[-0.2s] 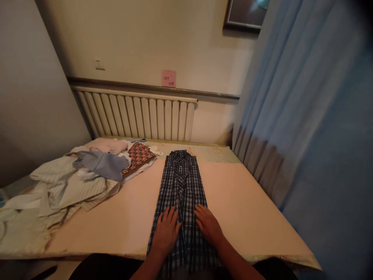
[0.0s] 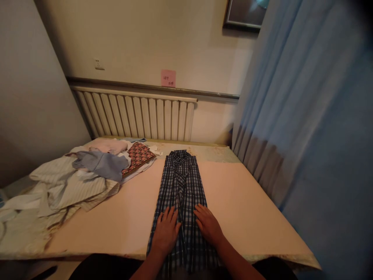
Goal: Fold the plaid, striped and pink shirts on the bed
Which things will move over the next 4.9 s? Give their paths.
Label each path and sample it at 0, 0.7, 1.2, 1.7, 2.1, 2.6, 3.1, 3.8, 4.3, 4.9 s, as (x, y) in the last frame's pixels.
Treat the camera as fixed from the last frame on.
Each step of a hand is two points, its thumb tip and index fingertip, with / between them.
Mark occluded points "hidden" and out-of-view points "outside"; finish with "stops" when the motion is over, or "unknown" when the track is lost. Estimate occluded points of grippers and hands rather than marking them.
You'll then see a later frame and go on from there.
dark plaid shirt: (181, 205) (181, 205) (181, 205) (181, 205) (181, 205) (181, 205) (182, 205) (182, 204) (182, 213) (182, 224)
left hand: (178, 222)/(178, 211) (178, 222)/(178, 210) (178, 222)/(179, 210) (178, 224)/(179, 212) (176, 249)/(180, 231) (171, 262)/(184, 248) (183, 269)/(184, 247) (181, 259)/(187, 248) (182, 279)/(188, 267) outside
right hand: (199, 219)/(193, 211) (199, 219)/(193, 211) (199, 220)/(193, 211) (201, 224)/(195, 213) (216, 258)/(211, 237) (223, 264)/(209, 245) (210, 247)/(210, 249) (210, 247)/(209, 249) (220, 270)/(213, 271) (191, 223)/(184, 222)

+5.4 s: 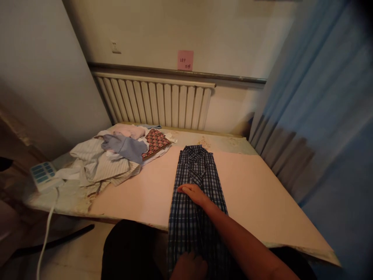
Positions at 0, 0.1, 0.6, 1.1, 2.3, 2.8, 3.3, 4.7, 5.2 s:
dark plaid shirt: (198, 202) (197, 201) (197, 201) (197, 201) (200, 200) (201, 198) (201, 196) (198, 178) (198, 186)
left hand: (201, 270)/(202, 271) (202, 269)/(203, 273) (203, 270)/(206, 274) (201, 270)/(204, 274) (200, 264)/(202, 263) (203, 250)/(206, 252) (203, 242)/(207, 243) (177, 192)/(172, 193) (171, 206)/(168, 204)
right hand: (182, 187)/(177, 190) (178, 186)/(173, 190) (175, 190)/(171, 193) (180, 189)/(177, 194) (226, 206)/(219, 200) (232, 227)/(229, 211) (228, 219)/(224, 206) (222, 195)/(220, 189) (224, 206)/(221, 200)

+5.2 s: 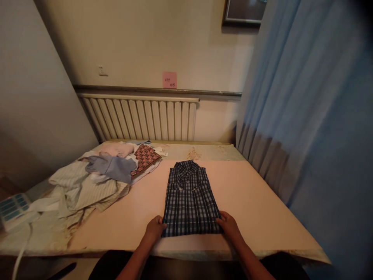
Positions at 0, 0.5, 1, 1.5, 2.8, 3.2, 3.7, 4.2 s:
right hand: (217, 219)/(214, 213) (213, 207)/(212, 208) (213, 201)/(212, 200) (202, 216)/(199, 205) (202, 214)/(204, 204) (201, 214)/(203, 205) (188, 226)/(188, 215) (191, 227)/(194, 215)

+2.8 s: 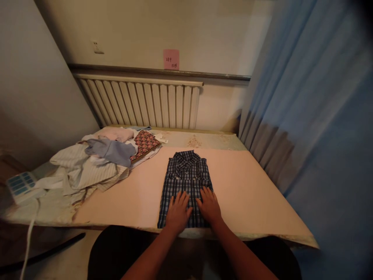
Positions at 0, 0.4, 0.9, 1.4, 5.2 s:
dark plaid shirt: (187, 191) (187, 191) (187, 191) (187, 191) (187, 177)
left hand: (189, 208)/(189, 195) (184, 207)/(183, 195) (182, 208)/(183, 194) (183, 207)/(183, 194) (177, 161)/(180, 160)
right hand: (198, 199)/(200, 189) (197, 199)/(199, 190) (184, 209)/(184, 199) (186, 210)/(190, 199) (204, 173)/(203, 173)

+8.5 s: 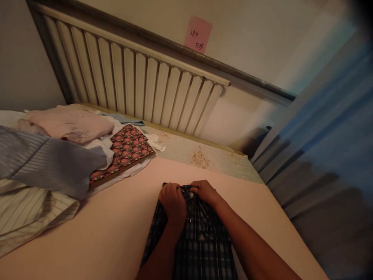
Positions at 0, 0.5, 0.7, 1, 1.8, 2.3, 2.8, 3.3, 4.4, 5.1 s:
left hand: (177, 188)/(179, 187) (185, 191)/(189, 189) (189, 193)/(193, 190) (189, 197)/(191, 187) (188, 198)/(188, 188) (197, 200)/(200, 193) (199, 202)/(200, 204) (199, 204)/(199, 206) (206, 206)/(204, 208) (195, 196)/(202, 191)
right hand: (191, 190)/(190, 193) (192, 174)/(193, 179) (203, 179)/(201, 182) (203, 186)/(207, 189) (212, 183)/(215, 186) (218, 190)/(218, 191) (213, 190)/(212, 194) (211, 194)/(207, 189) (209, 196)/(209, 192) (217, 210)/(213, 205)

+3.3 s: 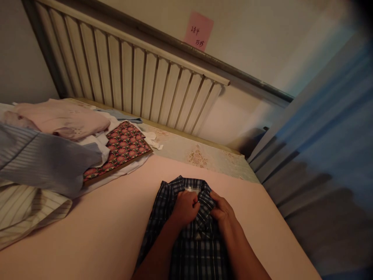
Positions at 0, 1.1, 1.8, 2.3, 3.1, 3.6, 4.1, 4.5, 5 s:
left hand: (197, 203)/(197, 205) (204, 205)/(202, 208) (193, 195)/(200, 190) (193, 195)/(200, 188) (181, 190)/(184, 185) (203, 207)/(209, 209) (201, 208)/(207, 205) (201, 208)/(205, 206) (189, 196)/(191, 185)
right hand: (209, 193)/(205, 188) (207, 195)/(207, 192) (214, 209)/(210, 204) (206, 196)/(200, 191) (207, 190)/(205, 190) (198, 176)/(196, 174) (179, 175)/(174, 176) (183, 175)/(179, 171) (194, 197)/(195, 186)

